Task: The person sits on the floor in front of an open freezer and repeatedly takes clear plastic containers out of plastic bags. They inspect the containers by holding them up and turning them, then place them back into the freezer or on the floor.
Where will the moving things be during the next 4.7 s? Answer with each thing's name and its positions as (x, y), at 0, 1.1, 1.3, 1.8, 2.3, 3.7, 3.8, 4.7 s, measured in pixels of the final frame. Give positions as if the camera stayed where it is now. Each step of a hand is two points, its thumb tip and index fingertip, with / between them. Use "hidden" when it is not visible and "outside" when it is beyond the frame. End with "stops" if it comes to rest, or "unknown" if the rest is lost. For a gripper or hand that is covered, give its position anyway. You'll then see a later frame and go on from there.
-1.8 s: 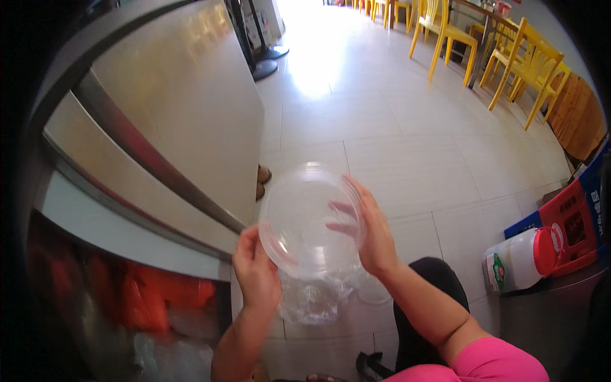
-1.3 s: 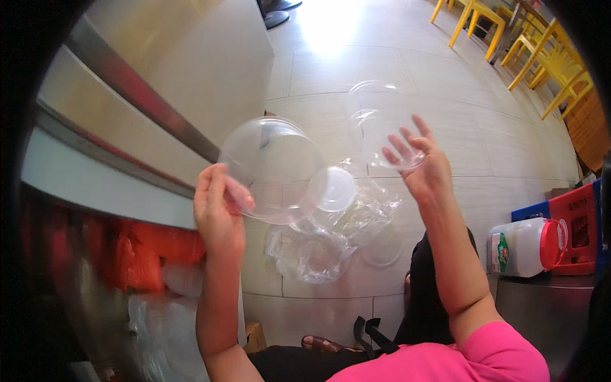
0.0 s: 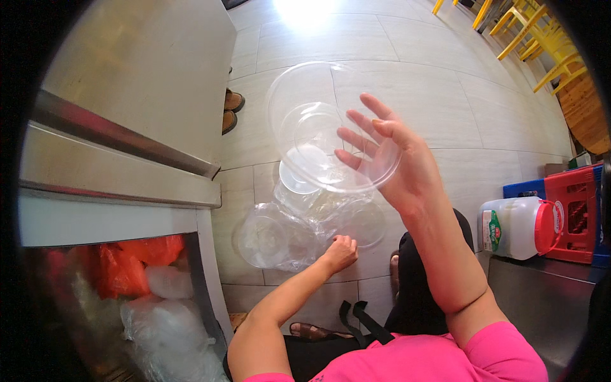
clear round plastic bowl: (332, 129) (369, 111) (359, 121) (363, 115) hidden (344, 118) (348, 118) (360, 106)
clear round plastic lid: (360, 225) (336, 161) (305, 162) (303, 163) (298, 168) (284, 146) (275, 147) hidden
stack of round translucent lids: (304, 170) (304, 170) (304, 170) (304, 170) (305, 169) (301, 158) (299, 159) (304, 150)
left hand: (350, 252)/(347, 248) (339, 192)/(337, 193) (315, 183)/(315, 184) (301, 179)/(294, 175) (285, 180)/(277, 178) (263, 144)/(261, 143) (255, 144)/(257, 145) (291, 156)/(287, 152)
right hand: (376, 122)/(362, 99) (409, 111)/(392, 89) stops

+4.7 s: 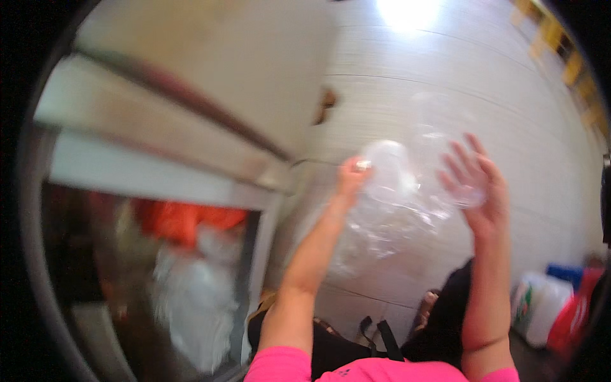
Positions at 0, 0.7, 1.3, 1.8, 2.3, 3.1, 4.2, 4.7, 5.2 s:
clear round plastic bowl: (449, 151) (403, 161) (359, 203) (351, 225) (348, 229) (350, 191) (234, 286) (194, 291) (207, 283)
stack of round translucent lids: (386, 170) (270, 296) (241, 320) (164, 302) (177, 264) (166, 270) stops
left hand: (371, 170)/(369, 164) (239, 304)/(239, 286) (221, 342)/(218, 325) (160, 323)/(154, 315) (176, 279)/(170, 276) (167, 272)/(159, 263) (249, 323)/(236, 317) (185, 313)/(193, 317) (221, 297)/(216, 296)
right hand: (479, 155)/(467, 135) (428, 147)/(413, 130) (375, 174)/(361, 160) (356, 190)/(344, 184) (352, 198)/(342, 189) (373, 162)/(365, 150) (337, 195)/(325, 198) (327, 202)/(321, 200) (333, 205)/(328, 202)

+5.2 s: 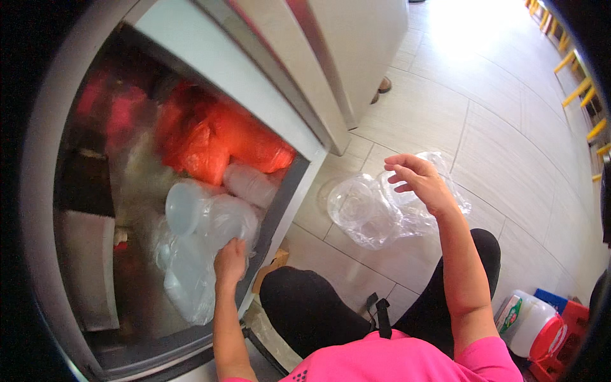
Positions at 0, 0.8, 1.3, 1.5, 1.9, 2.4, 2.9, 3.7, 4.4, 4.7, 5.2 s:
clear round plastic bowl: (352, 202) (358, 198) (359, 199) (374, 219) (166, 251) (157, 232) (153, 227) (149, 227) hidden hidden hidden
left hand: (241, 242)/(234, 241) (345, 221)/(345, 220) (345, 221)/(348, 218) (365, 222)/(361, 222) (160, 270)/(165, 269) (142, 239)/(142, 239) (142, 240)/(140, 238) (153, 234)/(148, 233) (148, 228)/(143, 220) (150, 222)/(144, 212) (354, 239)/(377, 218)
right hand: (396, 165)/(387, 163) (418, 170)/(408, 164) (415, 195)/(410, 182) (413, 200)/(407, 186) (410, 198)/(405, 186) (396, 210)/(394, 198) (394, 216)/(391, 203) (402, 232)/(402, 219) (417, 217)/(419, 203) (448, 199)/(452, 186) (436, 205)/(434, 193)

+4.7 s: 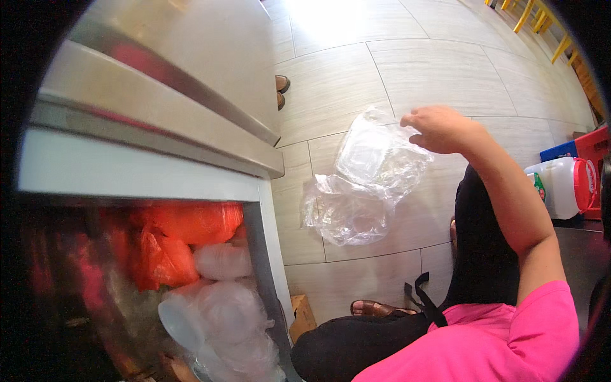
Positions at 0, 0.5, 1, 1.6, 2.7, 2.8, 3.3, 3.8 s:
crumpled clear plastic bag: (346, 212) (346, 212) (380, 258) (372, 361) (369, 348) stops
clear bag of rectangular plastic lids: (377, 155) (377, 155) (377, 155) (377, 155) (376, 157) (374, 159) (364, 169) (346, 216)
left hand: (168, 349)/(158, 343) (352, 243)/(359, 208) (365, 259)/(361, 256) (378, 374)/(368, 379) (417, 228)/(411, 222) (406, 222)/(401, 219) (434, 174)/(428, 176) (398, 209)/(391, 206)
right hand: (413, 140)/(408, 126) (405, 154)/(395, 145) (405, 226)/(395, 223) (405, 154)/(380, 147) (415, 145)/(413, 134) (415, 153)/(418, 147) (370, 162)/(381, 173) (381, 225)/(383, 229)

